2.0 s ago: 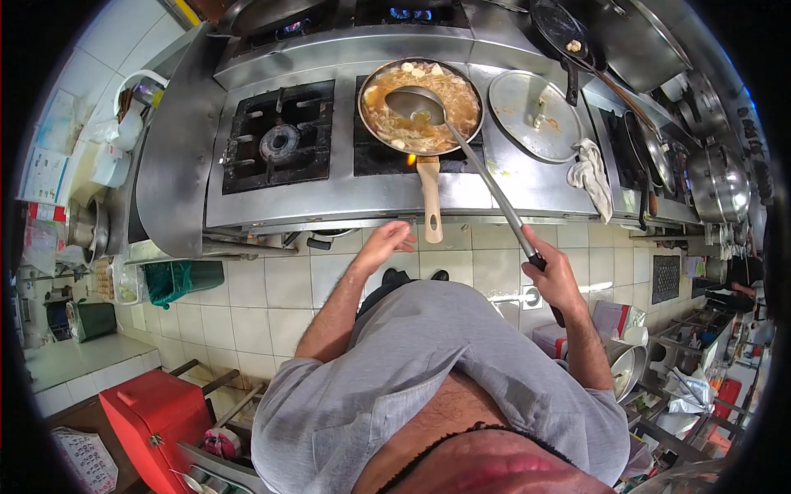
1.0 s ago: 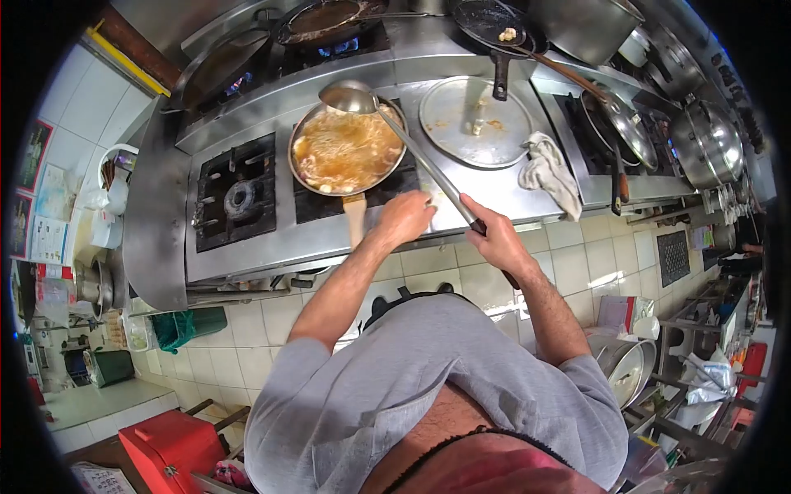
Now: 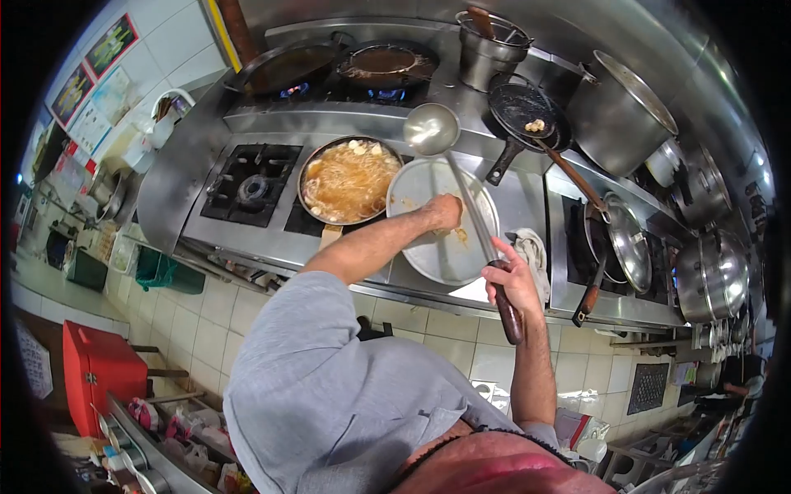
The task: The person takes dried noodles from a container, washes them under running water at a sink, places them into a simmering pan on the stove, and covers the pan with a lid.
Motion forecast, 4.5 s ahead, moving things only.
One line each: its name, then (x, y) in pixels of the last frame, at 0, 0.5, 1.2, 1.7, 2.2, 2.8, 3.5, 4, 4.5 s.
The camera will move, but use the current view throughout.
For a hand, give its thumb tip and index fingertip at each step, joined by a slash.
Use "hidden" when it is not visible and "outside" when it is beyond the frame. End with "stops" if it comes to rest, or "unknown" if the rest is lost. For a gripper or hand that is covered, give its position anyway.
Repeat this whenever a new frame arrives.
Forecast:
long steel ladle with dark handle: (470, 207) (479, 230) (479, 216) stops
round aluminium lid: (442, 221) (350, 198) (339, 178) stops
wire mesh skimmer: (382, 59) (382, 59) (382, 59) (378, 58) (406, 23) (389, 43) (378, 51) (372, 16) (379, 47)
golden fried roll: hidden hidden hidden hidden (365, 49) (346, 53) (334, 47) (326, 17) (332, 49)
left hand: (453, 221)/(450, 215) (343, 193)/(340, 187) (312, 169)/(303, 162) (276, 364)/(277, 378) (292, 369)/(289, 375) (291, 370)/(291, 382) (290, 376)/(284, 379) (284, 384)/(277, 386) (271, 391)/(268, 396)
right hand: (485, 273)/(492, 240) (481, 288)/(487, 268) (454, 85)/(473, 88) (412, 77)/(417, 79) (423, 60)/(422, 62) (385, 73)/(381, 75) (375, 77)/(376, 78) (375, 39)/(374, 39) (383, 63)/(382, 64)

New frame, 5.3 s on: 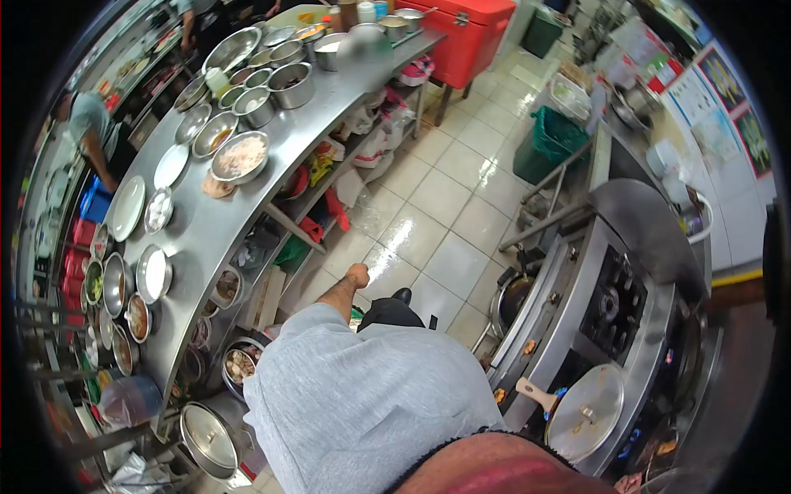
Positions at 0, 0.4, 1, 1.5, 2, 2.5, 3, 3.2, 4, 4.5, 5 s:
wire mesh skimmer: (698, 364) (704, 283) (281, 6) (227, 25) (265, 2) (678, 159) (664, 474) (656, 471) (662, 464) (679, 461) (679, 452)
golden fried roll: (701, 352) (700, 260) (275, 7) (227, 57) (227, 57) hidden hidden hidden hidden hidden hidden
left hand: (363, 278)/(366, 271) (342, 243)/(350, 235) (295, 233)/(297, 229) (285, 272)/(285, 272) (315, 215)/(314, 213) (354, 201)/(356, 199) (443, 240)/(445, 231) (440, 239)/(441, 232) (451, 239)/(454, 232) (445, 240)/(458, 237) (455, 243)/(455, 238)
right hand: (628, 484)/(627, 487) (659, 388)/(658, 388) (335, 34)/(334, 34) (256, 46)/(256, 45) (300, 34)/(301, 34) (610, 258)/(618, 257) (620, 488)/(619, 489) (618, 490)/(616, 490) (622, 481)/(623, 480) (630, 475)/(633, 476) (629, 468)/(634, 469)

